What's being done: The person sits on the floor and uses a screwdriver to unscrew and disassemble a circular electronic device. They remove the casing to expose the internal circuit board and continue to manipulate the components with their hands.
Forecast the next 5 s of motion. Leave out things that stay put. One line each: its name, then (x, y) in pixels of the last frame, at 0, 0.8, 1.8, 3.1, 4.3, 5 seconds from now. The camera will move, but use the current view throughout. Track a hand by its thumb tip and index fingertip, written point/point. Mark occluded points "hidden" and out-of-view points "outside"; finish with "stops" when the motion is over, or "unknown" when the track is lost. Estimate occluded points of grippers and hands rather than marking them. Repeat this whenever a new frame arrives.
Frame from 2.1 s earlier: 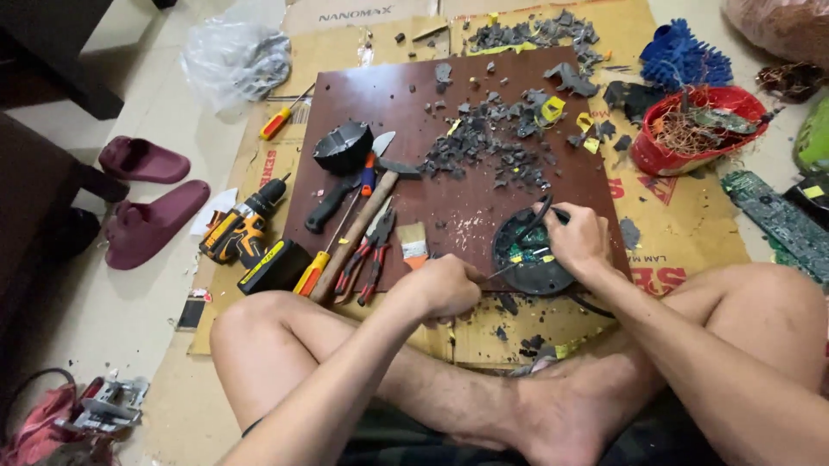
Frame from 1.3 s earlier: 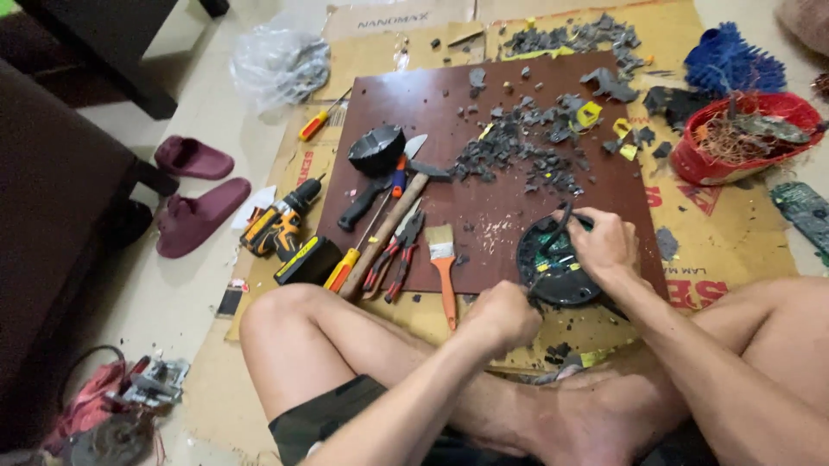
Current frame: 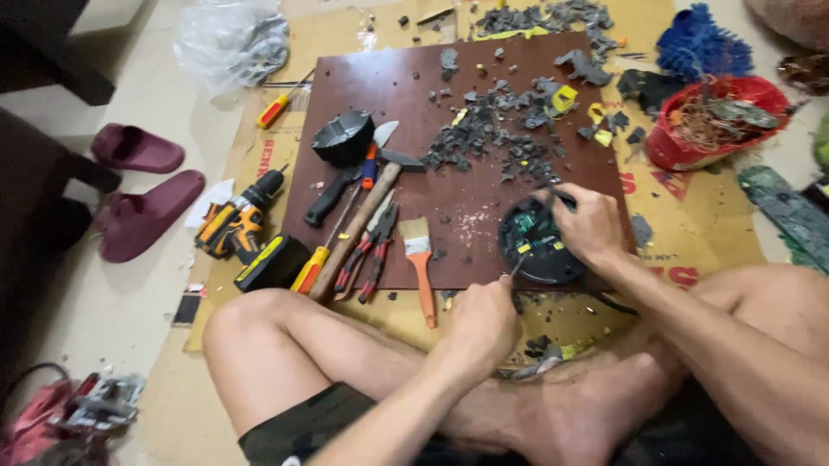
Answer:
round black electronic device with green circuit board and cable: (543, 241) (534, 245) (533, 240) (530, 243) (528, 236) (550, 95)
screwdriver with dark blue handle: (506, 285) (495, 276) (515, 274) (494, 265) (490, 272) (419, 281)
left hand: (501, 306)/(507, 291) (490, 293)/(495, 295) (506, 293)/(511, 288) (478, 269)/(476, 277) (484, 294)/(492, 276) (413, 276)/(419, 265)
right hand: (550, 200)/(547, 190) (538, 202)/(536, 193) (541, 197)/(539, 194) (536, 203)/(532, 196) (526, 199)/(529, 195) (556, 124)/(577, 83)

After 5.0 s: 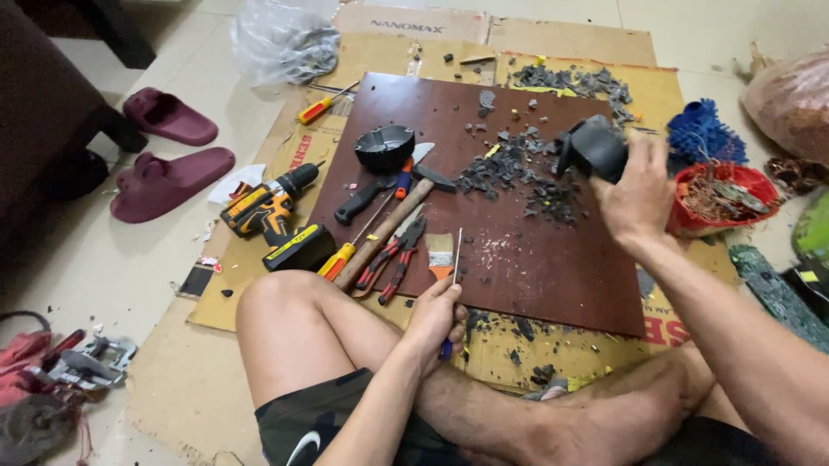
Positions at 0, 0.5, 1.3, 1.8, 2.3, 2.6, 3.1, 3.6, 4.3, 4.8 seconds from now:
round black electronic device with green circuit board and cable: (596, 149) (582, 133) (572, 269) stops
screwdriver with dark blue handle: (453, 291) (446, 292) (500, 315) (530, 291) (545, 305) (545, 317) (522, 289) (519, 308) (519, 300) (537, 318)
left hand: (452, 285)/(453, 278) (445, 290)/(452, 275) (496, 336)/(502, 315) (518, 306)/(511, 306) (554, 326)/(543, 319) (546, 319)/(553, 312) (511, 314)/(531, 308) (510, 320)/(520, 312) (502, 311)/(517, 305) (537, 330)/(543, 320)
right hand: (597, 174)/(622, 143) (598, 153)/(620, 125) (586, 249)/(591, 249) (572, 228)/(577, 230) (572, 223)/(573, 229) (568, 224)/(576, 230) (578, 235)/(581, 243) (573, 229)/(575, 237) stops

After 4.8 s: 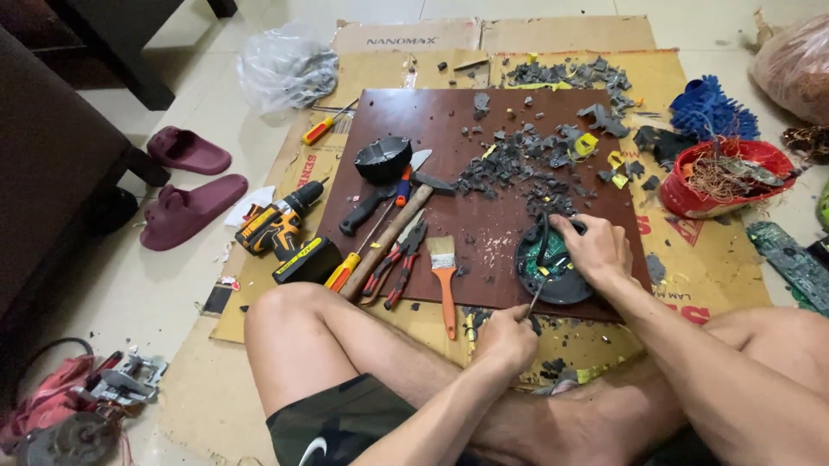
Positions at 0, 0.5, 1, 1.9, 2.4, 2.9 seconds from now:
screwdriver with dark blue handle: (527, 312) (504, 297) (519, 311) (522, 315) (508, 298) (519, 290)
left hand: (527, 324)/(534, 314) (497, 314)/(509, 306) (525, 325)/(531, 313) (528, 331)/(533, 321) (494, 305)/(499, 301) (506, 307)/(494, 311)
right hand: (553, 218)/(562, 224) (551, 218)/(559, 228) (552, 220)/(562, 228) (550, 223)/(558, 234) (554, 230)/(559, 241) (556, 231)/(561, 241)

